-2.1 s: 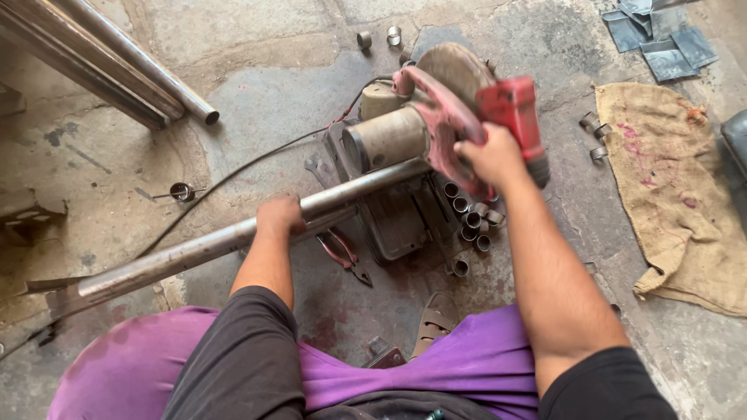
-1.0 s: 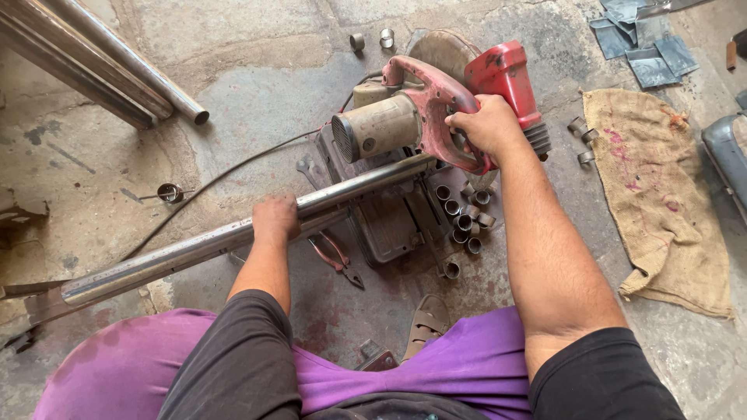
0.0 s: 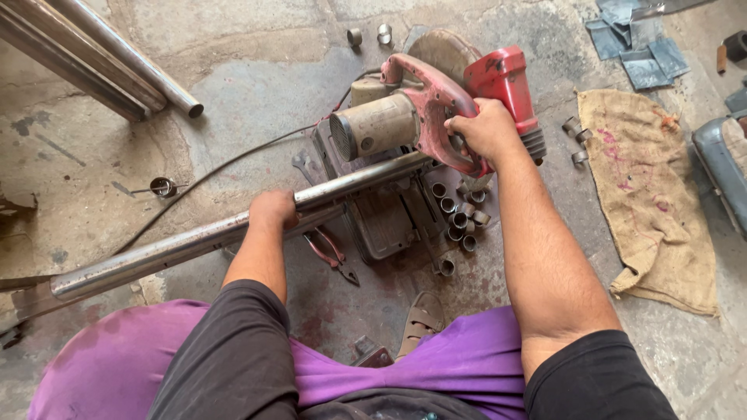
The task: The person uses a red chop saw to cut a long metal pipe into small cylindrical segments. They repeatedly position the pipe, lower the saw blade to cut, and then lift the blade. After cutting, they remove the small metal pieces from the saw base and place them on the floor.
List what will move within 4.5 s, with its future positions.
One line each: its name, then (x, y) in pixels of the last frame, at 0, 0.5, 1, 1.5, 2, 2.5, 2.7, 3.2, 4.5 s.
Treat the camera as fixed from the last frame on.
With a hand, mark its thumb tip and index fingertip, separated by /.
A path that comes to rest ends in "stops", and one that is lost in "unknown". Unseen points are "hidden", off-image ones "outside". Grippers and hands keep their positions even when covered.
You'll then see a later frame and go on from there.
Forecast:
red chop saw: (430, 112) (430, 113) (432, 127) (431, 137) (429, 141) (429, 143) stops
right hand: (448, 124)/(453, 121) (448, 126)/(452, 123) (451, 148)/(457, 146) (448, 170)/(456, 169) (447, 177)/(457, 172) (446, 180)/(457, 177) stops

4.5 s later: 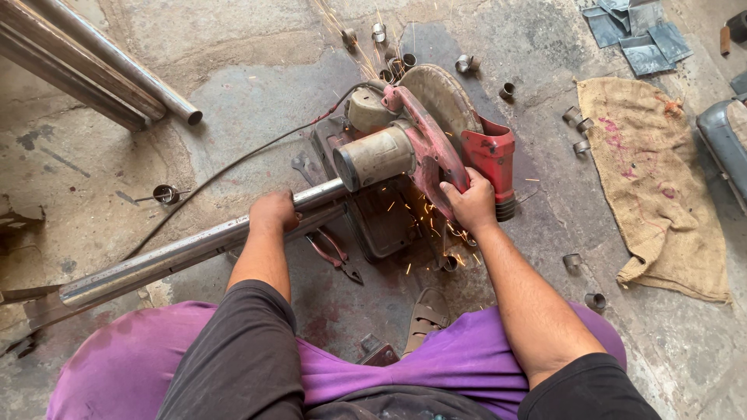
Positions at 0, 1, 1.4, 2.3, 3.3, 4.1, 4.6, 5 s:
red chop saw: (425, 146) (429, 133) (433, 87) (430, 81) (424, 85) (428, 91) (426, 108) (428, 121)
long metal pipe: (245, 226) (246, 229) (252, 224) (257, 219) stops
left hand: (298, 218)/(287, 201) (297, 221)/(286, 202) (281, 215)/(284, 204) (294, 222)/(297, 195) (305, 216)/(295, 193) stops
right hand: (443, 184)/(453, 179) (444, 162)/(456, 151) (445, 76)/(454, 75) (440, 68)/(449, 70) (437, 76)/(444, 78) (443, 85)/(450, 88) (446, 120)/(454, 116) (444, 150)/(453, 149)

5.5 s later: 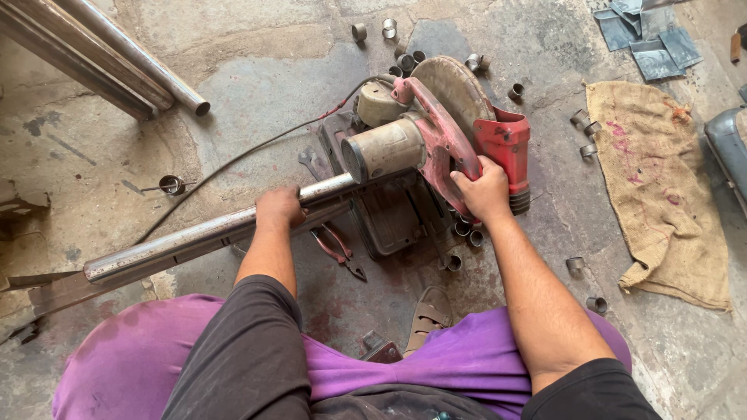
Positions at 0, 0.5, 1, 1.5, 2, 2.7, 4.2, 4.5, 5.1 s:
left hand: (305, 214)/(296, 195) (305, 214)/(295, 195) (304, 214)/(294, 194) (305, 216)/(296, 195) (304, 213)/(294, 194) (293, 208)/(293, 191) stops
right hand: (453, 172)/(465, 170) (453, 175)/(463, 173) (453, 176)/(462, 173) (453, 177)/(462, 173) (452, 178)/(462, 173) (451, 180)/(462, 176) (448, 187)/(458, 178) stops

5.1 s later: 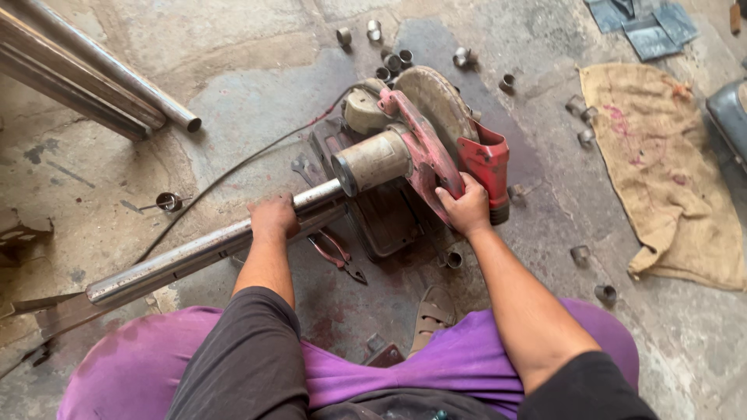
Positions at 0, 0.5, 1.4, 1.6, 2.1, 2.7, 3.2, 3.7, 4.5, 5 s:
red chop saw: (421, 147) (424, 112) (420, 101) (423, 101) (420, 101) (423, 126) (422, 138) stops
right hand: (438, 188)/(449, 180) (440, 120)/(447, 113) (436, 104)/(443, 102) (437, 104)/(444, 104) (436, 105)/(443, 104) (440, 149)/(448, 146) (440, 174)/(452, 169) stops

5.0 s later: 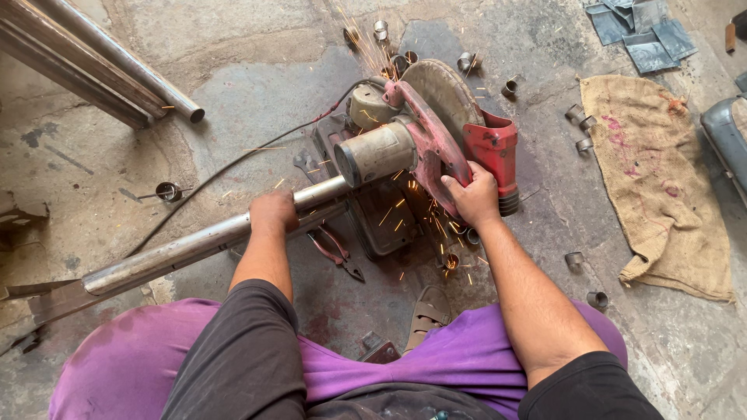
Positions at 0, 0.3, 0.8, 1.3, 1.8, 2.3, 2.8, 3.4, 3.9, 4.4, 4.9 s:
red chop saw: (427, 140) (427, 140) (427, 143) (426, 146) (427, 145) (425, 98) (427, 96) (426, 99) (427, 115) (424, 132) (424, 135)
right hand: (444, 178)/(454, 173) (444, 179)/(454, 174) (444, 184)/(453, 177) (443, 189)/(453, 180) (445, 186)/(456, 178) (443, 103)/(450, 100) (443, 98)/(450, 99) (443, 105)/(450, 107) (447, 136)/(453, 133) (443, 167)/(454, 164) (443, 173)/(453, 172)

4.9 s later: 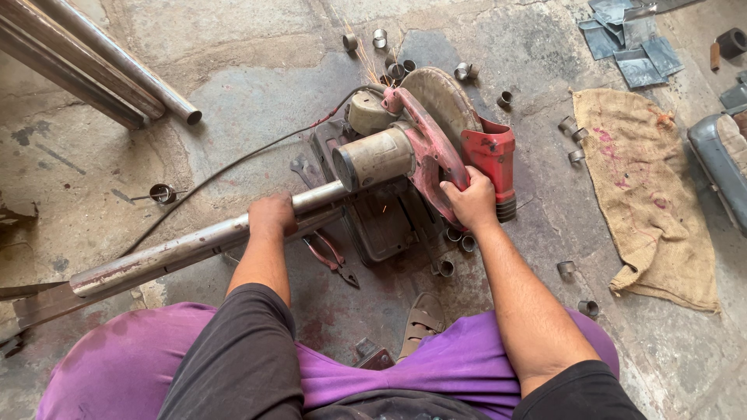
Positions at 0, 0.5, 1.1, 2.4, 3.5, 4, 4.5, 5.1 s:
red chop saw: (425, 145) (424, 145) (424, 146) (423, 150) (433, 90) (428, 84) (431, 76) (426, 74)
long metal pipe: (247, 225) (248, 225) (248, 224) (247, 222) (252, 213) (258, 211) (242, 209) (279, 198)
left hand: (287, 220)/(285, 203) (288, 219)/(285, 204) (286, 217)/(285, 201) (285, 214)/(284, 199) (288, 211)/(284, 190) (301, 209)/(300, 181) (288, 196)/(284, 171) (335, 174)/(336, 158)
right hand: (444, 183)/(453, 181) (443, 183)/(453, 180) (443, 183)/(451, 180) (441, 191)/(450, 185) (444, 83)/(451, 84) (438, 73)/(445, 76) (437, 59)/(446, 62) (435, 61)/(443, 62)

